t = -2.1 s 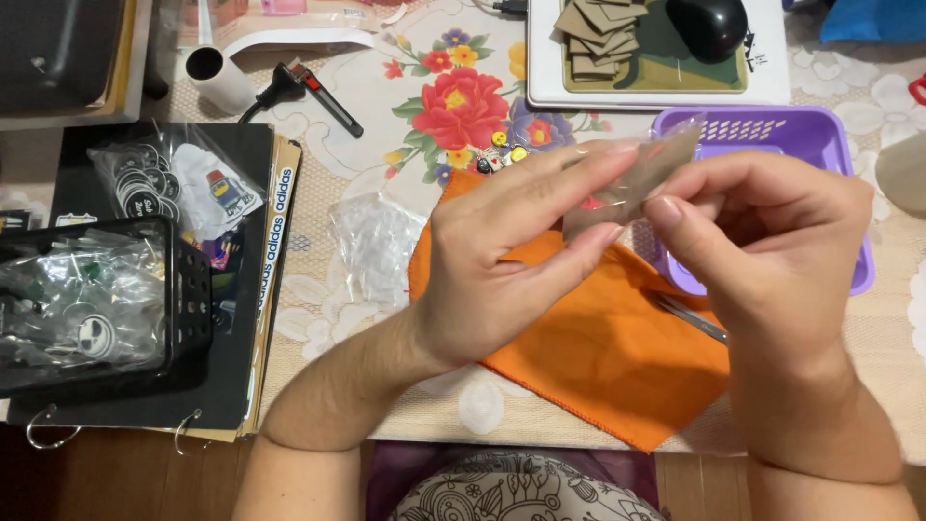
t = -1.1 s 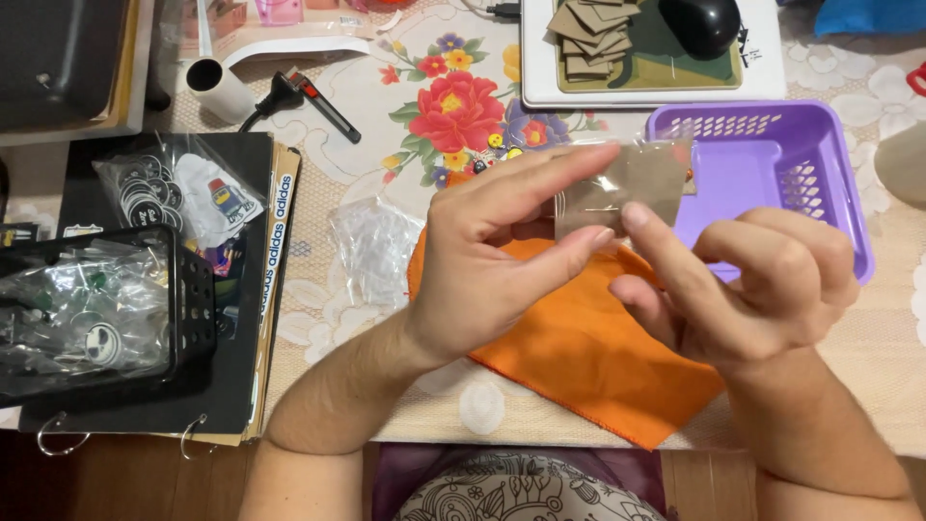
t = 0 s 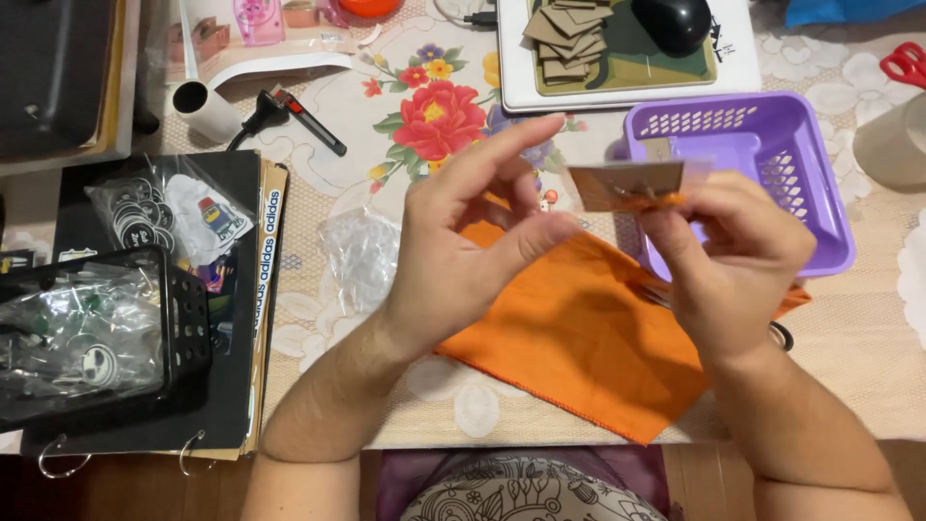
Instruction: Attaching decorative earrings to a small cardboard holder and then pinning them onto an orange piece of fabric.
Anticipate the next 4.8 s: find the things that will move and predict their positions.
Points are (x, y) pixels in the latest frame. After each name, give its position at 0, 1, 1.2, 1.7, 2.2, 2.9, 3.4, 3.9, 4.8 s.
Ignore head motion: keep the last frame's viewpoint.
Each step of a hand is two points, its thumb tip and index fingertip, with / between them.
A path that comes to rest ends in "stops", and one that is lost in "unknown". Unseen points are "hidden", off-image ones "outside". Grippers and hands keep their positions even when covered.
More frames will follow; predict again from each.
bagged card with orange pumpkin earrings: (631, 187) (668, 162) (704, 134) (698, 160) stops
orange cloth: (579, 327) (579, 327) (579, 327) (579, 327) (579, 327) (564, 299) (559, 330) (548, 322) (543, 329)
left hand: (576, 219)/(553, 121) (556, 176)/(559, 132) (554, 179)/(562, 145) (530, 172)/(540, 146) (519, 170)/(529, 139) (457, 250)/(441, 244) (474, 270)/(478, 254) (443, 231)/(451, 224) (478, 244)/(479, 226)
right hand: (652, 204)/(663, 197) (700, 162)/(717, 158) (748, 116)/(764, 119) (717, 133)/(723, 154) (726, 145)/(708, 162) (474, 355)/(479, 318) (495, 353)/(503, 345) (537, 193)/(535, 182) (516, 263)/(507, 247)

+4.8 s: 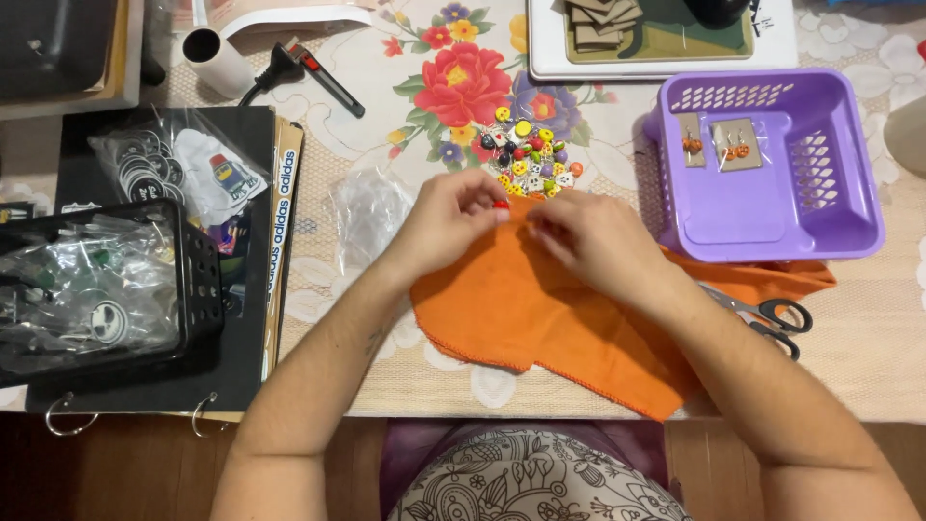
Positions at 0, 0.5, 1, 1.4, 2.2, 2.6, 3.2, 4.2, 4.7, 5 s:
red and white ball earring: (501, 205) (515, 282) stops
left hand: (504, 217)/(505, 199) (507, 190)/(501, 176) (499, 188)/(503, 179) (521, 205)/(522, 194) (524, 192)/(506, 172) (534, 200)/(517, 140) (544, 217)/(504, 128) (530, 234)/(534, 210) (523, 240)/(509, 232) (474, 168)/(484, 157)
right hand: (543, 237)/(534, 221) (529, 224)/(532, 209) (532, 245)/(533, 242) (563, 217)/(551, 200) (561, 193)/(553, 177) (577, 186)/(578, 125) (594, 190)/(592, 135) (573, 219)/(578, 209) (556, 221)/(556, 210) (551, 236)/(547, 231)

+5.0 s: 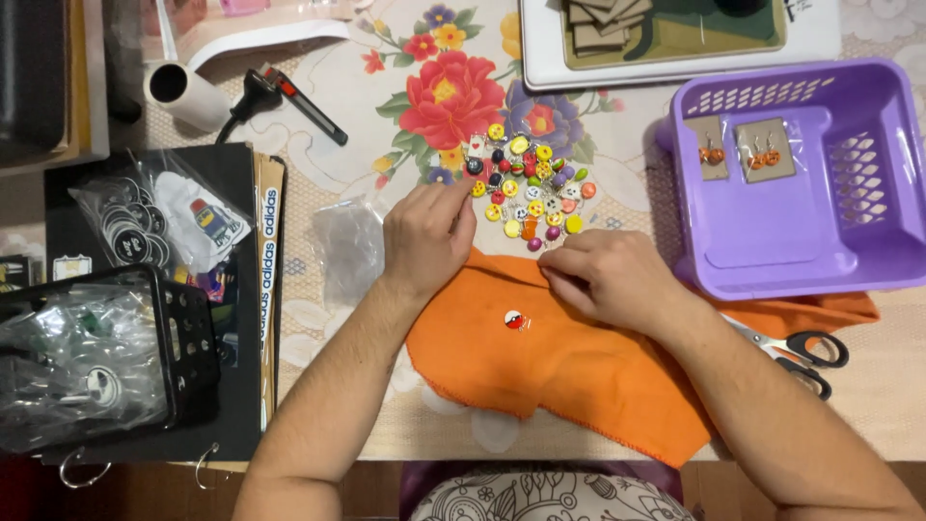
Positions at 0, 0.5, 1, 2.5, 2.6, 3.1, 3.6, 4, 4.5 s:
left hand: (463, 202)/(474, 189) (490, 212)/(503, 178) (488, 201)/(494, 177) (455, 193)/(453, 145) (447, 215)/(461, 155) (539, 259)/(535, 217) (543, 256)/(516, 173) (462, 210)/(476, 217) (449, 206)/(467, 207)
right hand: (550, 273)/(546, 267) (522, 266)/(524, 218) (521, 256)/(526, 222) (555, 182)/(558, 144) (555, 194)/(558, 162) (545, 265)/(549, 229) (562, 233)/(597, 178) (567, 266)/(559, 252) (555, 265)/(547, 249)

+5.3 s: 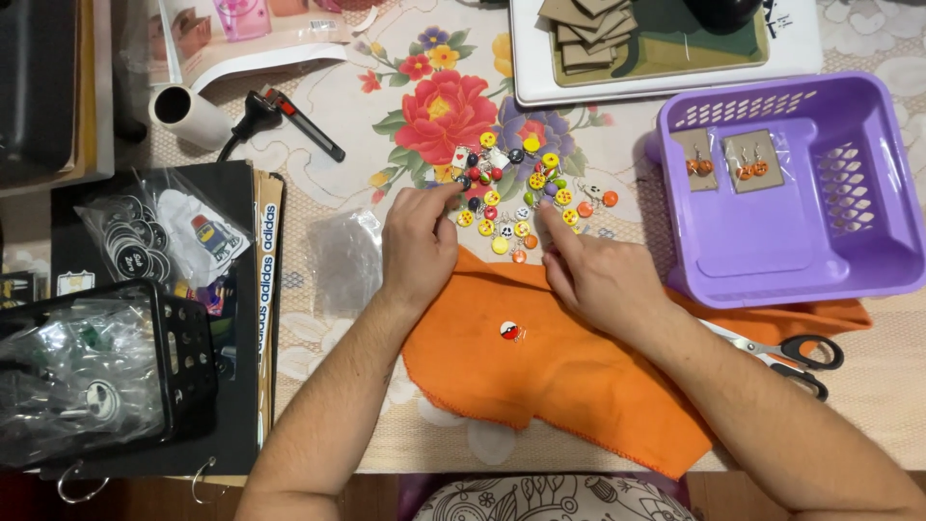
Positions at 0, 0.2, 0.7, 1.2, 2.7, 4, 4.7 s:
left hand: (439, 216)/(461, 191) (429, 215)/(455, 175) (491, 203)/(484, 169) (496, 213)/(454, 146) (450, 268)/(451, 238) (457, 275)/(442, 273) (536, 308)/(531, 289)
right hand: (550, 261)/(542, 208) (551, 266)/(545, 217) (548, 265)/(544, 232) (596, 231)/(609, 182) (545, 252)/(546, 223) (539, 271)/(544, 249) (553, 294)/(562, 283)

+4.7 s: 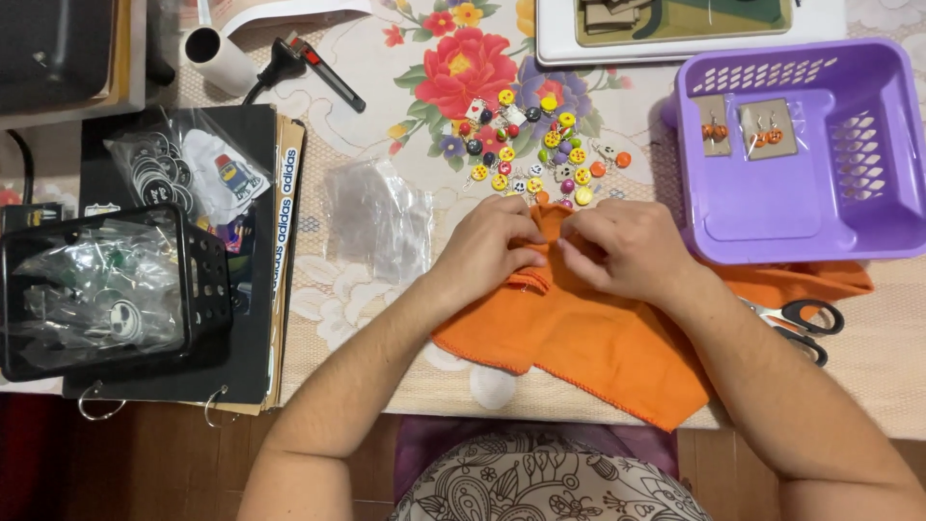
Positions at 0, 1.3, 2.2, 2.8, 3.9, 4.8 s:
orange cloth: (572, 311) (573, 313) (569, 305) (573, 313) (573, 313) (587, 301)
left hand: (544, 263)/(539, 245) (522, 257)/(530, 247) (486, 223)/(499, 218) (536, 339)/(535, 268) (516, 286)/(512, 269) (520, 267)/(510, 259)
right hand: (561, 245)/(570, 236) (563, 224)/(560, 214) (567, 213)/(566, 191) (557, 226)/(553, 218) (556, 234)/(552, 224) unknown

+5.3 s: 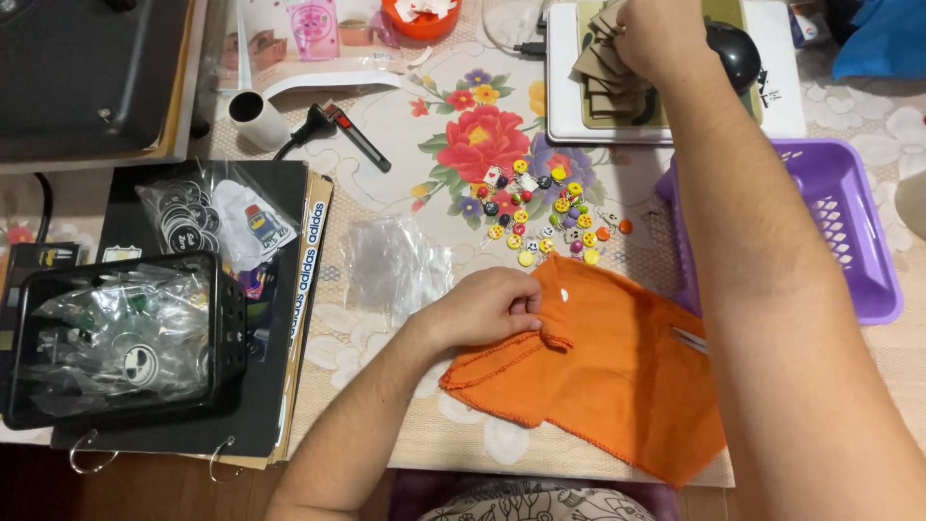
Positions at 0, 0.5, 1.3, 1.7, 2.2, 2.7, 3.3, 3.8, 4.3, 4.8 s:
small brown cardboard card: hidden (632, 18) (562, 292) (565, 295) (564, 297) (581, 325) (568, 295) (549, 296) (540, 255) (534, 248)
left hand: (538, 329)/(525, 319) (537, 324)/(524, 316) (571, 294)/(565, 274) (563, 299)/(557, 307) (566, 293)/(567, 290) (575, 327)/(570, 291) (563, 297)/(563, 285) (559, 295)/(545, 241) (537, 265)/(536, 254) (514, 252)/(520, 247)
right hand: (627, 46)/(627, 31) (661, 40)/(659, 41) (582, 291)/(582, 269) (567, 304)/(572, 302) (576, 296)/(580, 289) (587, 301)/(578, 275) (589, 288)/(587, 303) (555, 317)/(567, 316) (572, 288)/(573, 281) (558, 303)/(562, 299)

